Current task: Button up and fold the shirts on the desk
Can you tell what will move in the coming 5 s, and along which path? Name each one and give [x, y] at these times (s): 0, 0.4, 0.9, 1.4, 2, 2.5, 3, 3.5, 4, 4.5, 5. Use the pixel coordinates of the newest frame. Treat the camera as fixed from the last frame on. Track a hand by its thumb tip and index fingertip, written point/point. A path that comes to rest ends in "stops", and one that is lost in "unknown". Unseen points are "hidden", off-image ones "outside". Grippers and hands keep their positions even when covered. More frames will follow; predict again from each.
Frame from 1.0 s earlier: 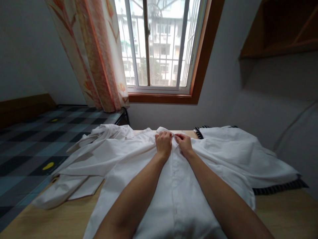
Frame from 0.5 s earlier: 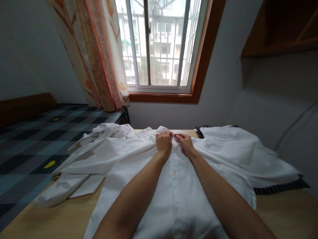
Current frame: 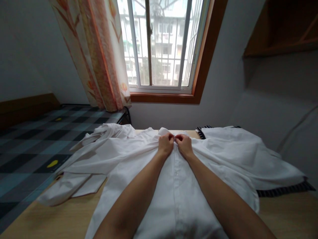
white button-up shirt: [177, 175] [177, 175] [176, 175] [177, 175] [177, 175] [177, 175] [176, 174] [174, 177] [175, 182] [175, 188] [181, 195]
left hand: [173, 137]/[174, 138] [173, 137]/[173, 137] [171, 137]/[173, 136] [171, 138]/[173, 139] [172, 138]/[172, 137] [171, 139]/[174, 138] [172, 140]/[171, 137] [175, 152]/[170, 142] [176, 175]/[175, 158] [170, 178]/[175, 164] [175, 200]/[183, 180]
right hand: [175, 138]/[174, 138] [174, 139]/[173, 139] [175, 137]/[174, 138] [175, 137]/[175, 138] [176, 137]/[174, 138] [176, 136]/[175, 137] [177, 142]/[178, 136] [176, 143]/[182, 136] [177, 163]/[179, 152] [189, 193]/[187, 180] outside

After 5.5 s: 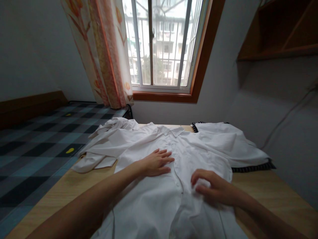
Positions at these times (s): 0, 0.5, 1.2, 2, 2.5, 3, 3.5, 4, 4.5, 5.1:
left hand: [170, 170]/[176, 161] [166, 143]/[168, 142] [169, 141]/[169, 142] [170, 141]/[170, 143] [170, 142]/[171, 143] [168, 142]/[169, 140] [168, 142]/[169, 140] [168, 142]/[169, 141] [169, 143]/[169, 142] [168, 143]/[170, 144]
right hand: [195, 187]/[193, 186] [171, 145]/[175, 144] [175, 143]/[173, 142] stops

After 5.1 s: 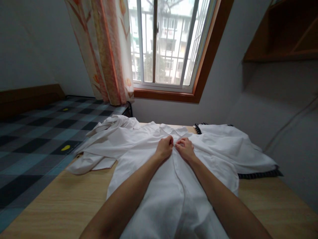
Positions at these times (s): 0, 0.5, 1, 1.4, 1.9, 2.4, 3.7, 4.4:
white button-up shirt: [175, 171] [175, 170] [175, 173] [179, 177] [180, 180] [183, 180] [173, 159] [175, 162]
left hand: [171, 144]/[173, 145] [172, 147]/[172, 140] [172, 144]/[171, 138] outside/[187, 221] outside outside [116, 110]/[112, 111] [169, 210]/[176, 179]
right hand: [176, 144]/[176, 145] [177, 154]/[177, 147] outside/[209, 222] outside outside unknown

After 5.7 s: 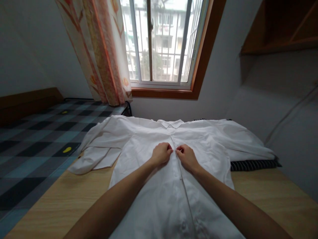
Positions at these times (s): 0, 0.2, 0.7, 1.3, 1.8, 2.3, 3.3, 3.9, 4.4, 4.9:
white button-up shirt: [175, 158] [176, 158] [176, 159] [175, 158] [175, 159] [174, 159] [173, 160] [174, 163] [176, 171] [177, 174]
left hand: [171, 150]/[171, 152] [172, 149]/[172, 152] [172, 151]/[173, 153] [173, 152]/[173, 155] [173, 152]/[174, 155] [172, 150]/[174, 155] [171, 151]/[171, 153] [170, 151]/[171, 149] outside outside

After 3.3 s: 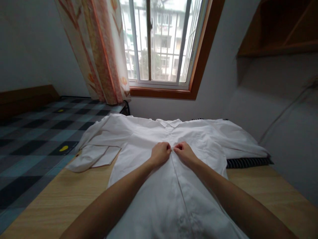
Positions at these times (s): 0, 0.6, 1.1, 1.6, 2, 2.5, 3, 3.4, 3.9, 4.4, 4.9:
white button-up shirt: [171, 158] [172, 161] [174, 168] [175, 171] [173, 168] stops
left hand: [169, 149]/[170, 151] [169, 149]/[169, 148] outside outside [165, 162]/[171, 161] [173, 174]/[172, 174] [173, 170]/[172, 175] [174, 171]/[172, 179] [172, 172]/[173, 178] stops

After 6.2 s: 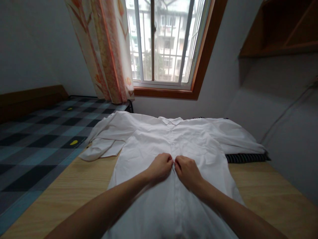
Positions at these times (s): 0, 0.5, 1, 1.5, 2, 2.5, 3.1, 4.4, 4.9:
left hand: [171, 161]/[172, 167] [172, 159]/[171, 162] [166, 156]/[161, 155] [149, 147]/[146, 151] [152, 139]/[149, 141] [164, 155]/[164, 155] [167, 167]/[169, 170] [181, 180]/[180, 184] [181, 181]/[180, 186]
right hand: [176, 162]/[175, 167] [176, 160]/[178, 165] [196, 150]/[198, 144] [216, 145]/[217, 147] [213, 135]/[215, 136] [184, 192]/[177, 180] [178, 189]/[175, 181] [188, 178]/[190, 170] [186, 180]/[186, 173]

